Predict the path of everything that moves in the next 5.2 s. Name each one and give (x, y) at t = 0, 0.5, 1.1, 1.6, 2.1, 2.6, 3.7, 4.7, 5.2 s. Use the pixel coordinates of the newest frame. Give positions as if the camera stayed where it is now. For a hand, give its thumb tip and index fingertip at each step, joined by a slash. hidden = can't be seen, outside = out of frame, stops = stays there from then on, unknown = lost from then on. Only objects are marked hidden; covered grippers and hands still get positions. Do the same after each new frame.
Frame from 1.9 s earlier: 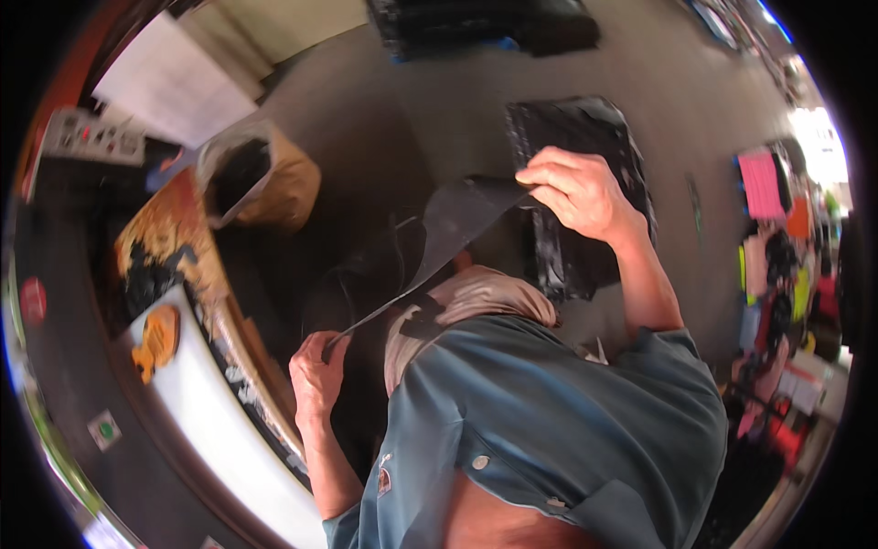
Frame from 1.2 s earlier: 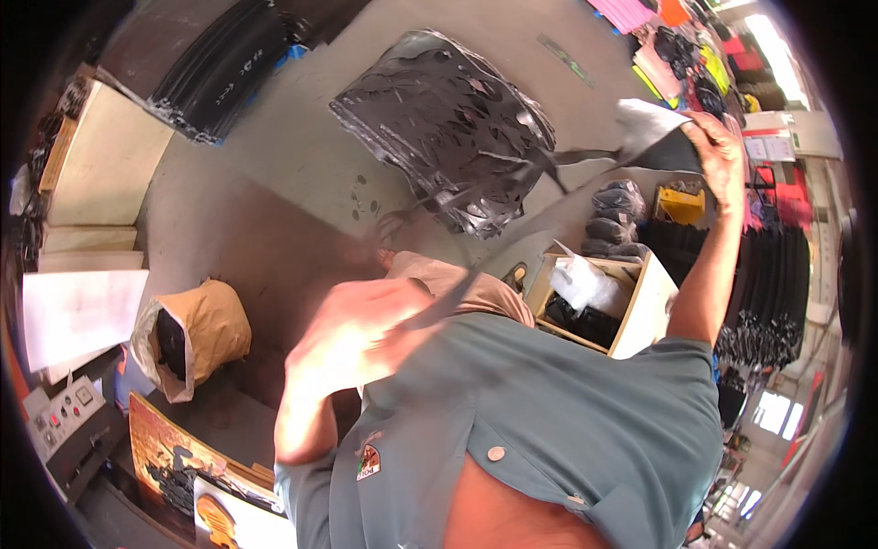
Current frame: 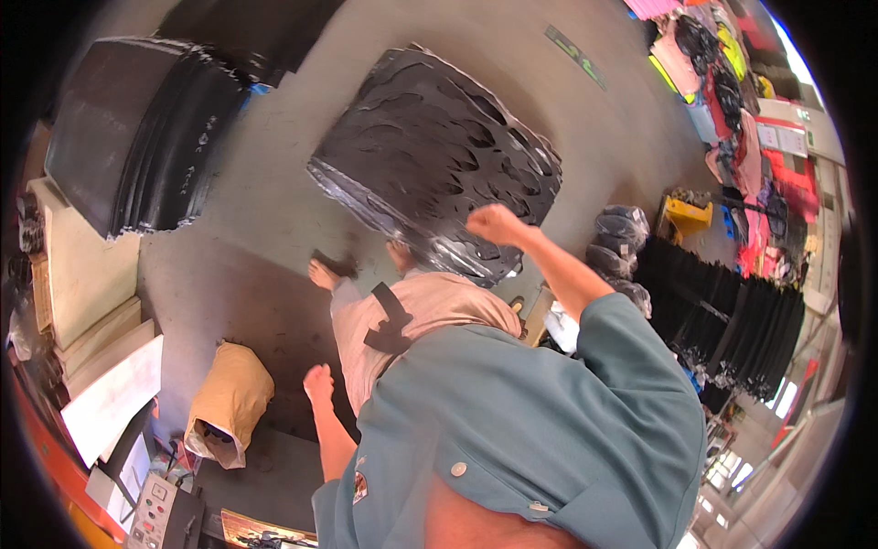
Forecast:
large black rubber sheet: (103, 124) (103, 124) (103, 124) (103, 124) (89, 123) (85, 125) (88, 177) (174, 381) (318, 481)
left hand: (326, 364)/(327, 369) (214, 246)/(212, 245) (100, 186)/(94, 192) (99, 149)/(82, 165) (100, 149)/(83, 164) (99, 145)/(82, 162) (65, 221)/(69, 221) (252, 388)/(249, 392) (405, 488)/(407, 485)
right hand: (470, 226)/(472, 228) (351, 190)/(358, 184) (138, 76)/(142, 72) (91, 88)/(92, 72) (78, 96)/(80, 77) (75, 91)/(79, 74) (99, 133)/(104, 107) (88, 341)/(68, 331) (194, 545)/outside

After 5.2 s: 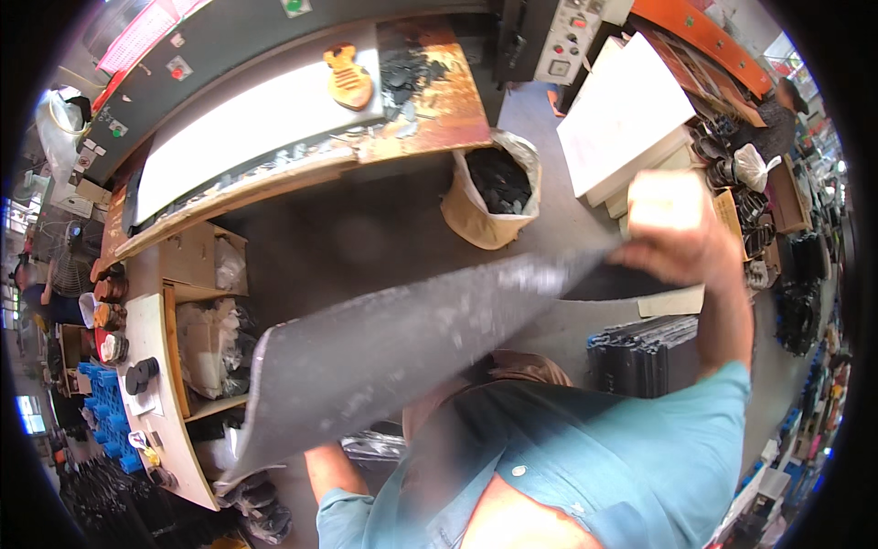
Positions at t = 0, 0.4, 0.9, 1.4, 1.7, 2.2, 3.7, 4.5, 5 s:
large black rubber sheet: (398, 350) (296, 156) (304, 155) (297, 152) (278, 145) (277, 151) (284, 141) (266, 126) (272, 117)
left hand: (281, 330)/(279, 323) (211, 255)/(224, 256) (193, 251)/(201, 257) (179, 233)/(186, 236) (176, 177)/(182, 188) (189, 175)/(190, 179) (194, 145)/(188, 147) (293, 133)/(285, 101) (288, 112)/(299, 92)
right hand: (608, 253)/(630, 231) outside (416, 153)/(440, 142) (396, 146)/(414, 152) (353, 77)/(369, 79) (357, 90)/(375, 80) (341, 81)/(369, 72) (338, 47)/(339, 57) (346, 119)/(355, 76)

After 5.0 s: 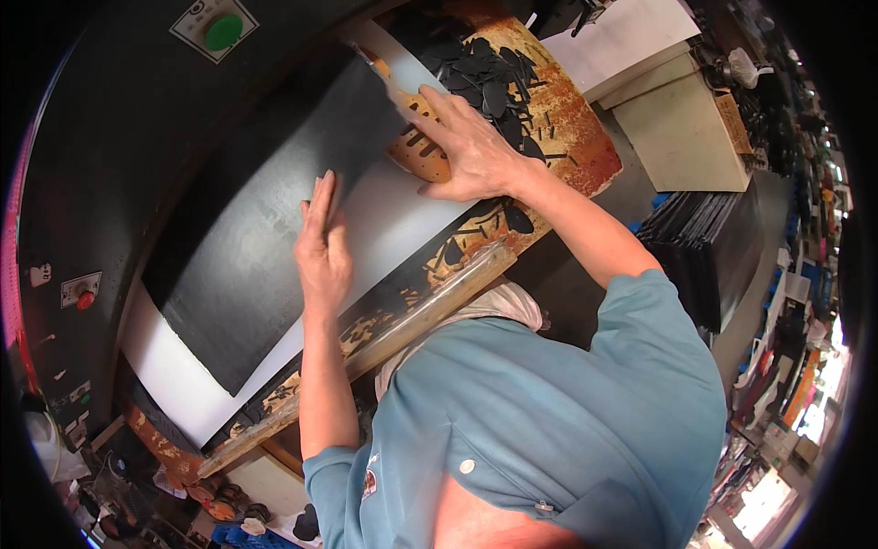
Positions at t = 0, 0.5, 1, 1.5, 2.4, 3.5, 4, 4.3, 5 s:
large black rubber sheet: (274, 220) (300, 218) stops
orange sole-shaped cutting die: (416, 135) (500, 98) (369, 129) (383, 142) (241, 275) (214, 318) stops
sliding press table with white cutting board: (350, 254) (350, 254) (350, 254) (350, 254) (350, 254) (324, 275) (325, 269) (316, 276) (295, 302)
left hand: (334, 219)/(333, 178) (366, 239)/(370, 192) (345, 277)/(313, 242) (236, 318)/(210, 306) (204, 353)/(189, 341) (295, 384)/(296, 395) (268, 370)/(275, 382) (266, 367)/(274, 381) (287, 374)/(289, 385)
right hand: (431, 183)/(410, 109) (541, 186)/(521, 104) (401, 208)/(379, 142) (466, 127)/(461, 95) (289, 342)/(252, 299) (244, 236)/(257, 233) (360, 249)/(376, 247) (365, 279)/(376, 279) (348, 284)/(356, 286)

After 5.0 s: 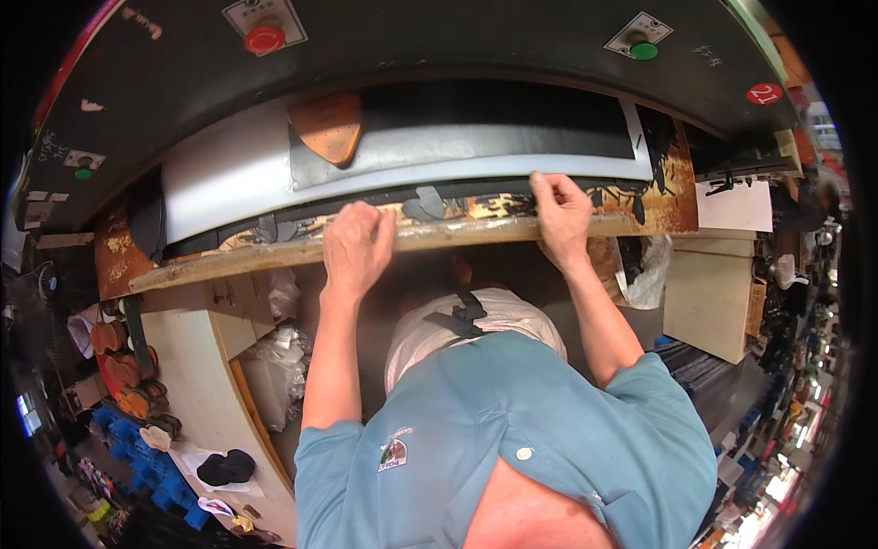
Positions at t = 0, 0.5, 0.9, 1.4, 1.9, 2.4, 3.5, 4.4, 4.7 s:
orange sole-shaped cutting die: (327, 126) (346, 94) (389, 75) (405, 66) (433, 65) (422, 61) (422, 61) (423, 75) (418, 81)
black slotted rubber sole: hidden hidden hidden (342, 127) (296, 136) (332, 160) (157, 203) (149, 206) (149, 206)
left hand: (385, 214)/(375, 226) (314, 144)/(307, 113) (373, 143)/(345, 105) (302, 145)/(316, 143) (255, 150)/(250, 146) (284, 105)/(296, 99) (163, 141)/(149, 135) (380, 164)/(383, 145) (383, 184)/(386, 170)
right hand: (529, 175)/(527, 184) (328, 153)/(345, 86) (396, 99)/(398, 66) (423, 89)/(406, 67) (428, 132)/(440, 80) (330, 86)/(339, 56) (590, 72)/(612, 69) (409, 130)/(421, 78) (407, 137)/(426, 78)

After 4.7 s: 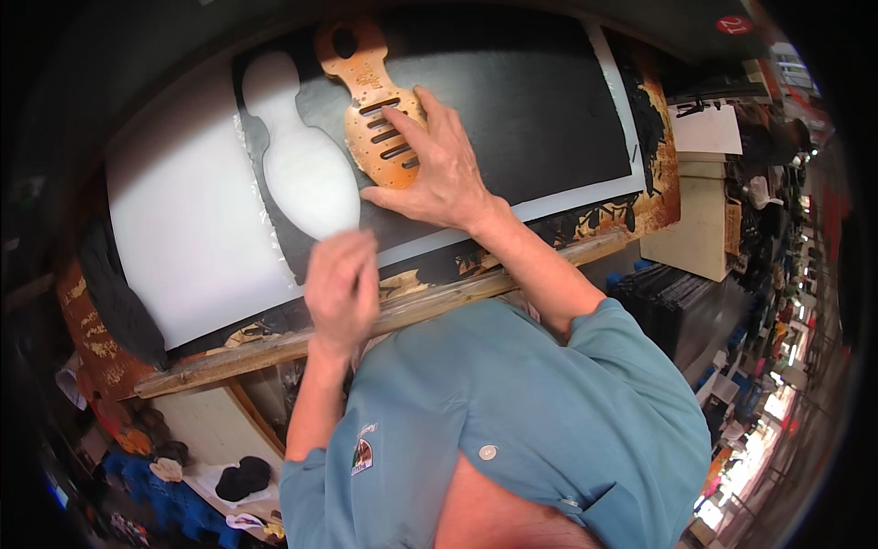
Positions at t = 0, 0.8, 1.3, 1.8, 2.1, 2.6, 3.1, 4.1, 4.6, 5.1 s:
orange sole-shaped cutting die: (377, 110) (368, 152) (368, 152) (368, 152) (368, 152) (385, 104) (422, 115) (489, 109) (456, 99) (456, 99)
black slotted rubber sole: hidden hidden hidden hidden hidden hidden hidden (330, 165) (379, 185) (133, 311)
sliding press table with white cutting board: (377, 206) (426, 205) (430, 217) (412, 215) (382, 214) (379, 204) stops
left hand: (372, 258)/(373, 250) (371, 272)/(361, 281) (370, 265)/(357, 279) (378, 274)/(368, 291) (388, 279)/(380, 286) (351, 172)/(342, 140) (471, 213)/(430, 143) (315, 159)/(318, 152) (356, 183)/(360, 165) (105, 292)/(94, 291)
right hand: (381, 190)/(390, 116) (629, 141)/(625, 146) (534, 208)/(541, 219) (538, 211)/(543, 221) (495, 205)/(503, 187) (399, 186)/(399, 109) (443, 172)/(432, 111) (462, 149)/(478, 95) (387, 84)/(377, 99) (587, 60)/(581, 50)

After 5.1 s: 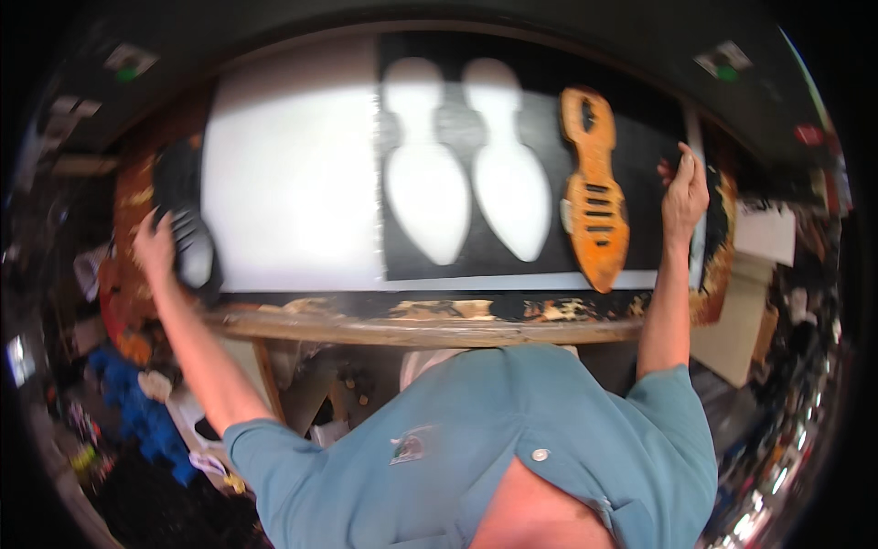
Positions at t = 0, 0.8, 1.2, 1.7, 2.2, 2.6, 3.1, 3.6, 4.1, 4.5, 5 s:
orange sole-shaped cutting die: (594, 188) (576, 158) (538, 161) (538, 161) (538, 161) (538, 161) (538, 161) (538, 161) (559, 147) (596, 165) (600, 170)
black slotted rubber sole: (189, 240) (174, 215) stops
sliding press table with white cutting board: (432, 233) (432, 233) (432, 233) (568, 275) (549, 298) (548, 290) (534, 275) (508, 243) (499, 228) stops
left hand: (169, 212)/(157, 206) (203, 202)/(195, 188) (241, 196)/(234, 178) (492, 312)/(492, 318) (476, 288)/(460, 301) (478, 283)/(457, 298) (475, 282)/(456, 293) (494, 295)/(481, 303) (528, 168)/(533, 139) (608, 252)/(587, 174) (527, 199)/(526, 191)
right hand: (682, 157)/(678, 145) (566, 229)/(591, 173) (588, 194)/(605, 158) (692, 202)/(693, 197) (699, 245)/(695, 246) (622, 280)/(623, 285) (619, 283)/(618, 285) (618, 272)/(627, 260) (564, 213)/(587, 156) (625, 212)/(616, 163) (638, 216)/(618, 167)

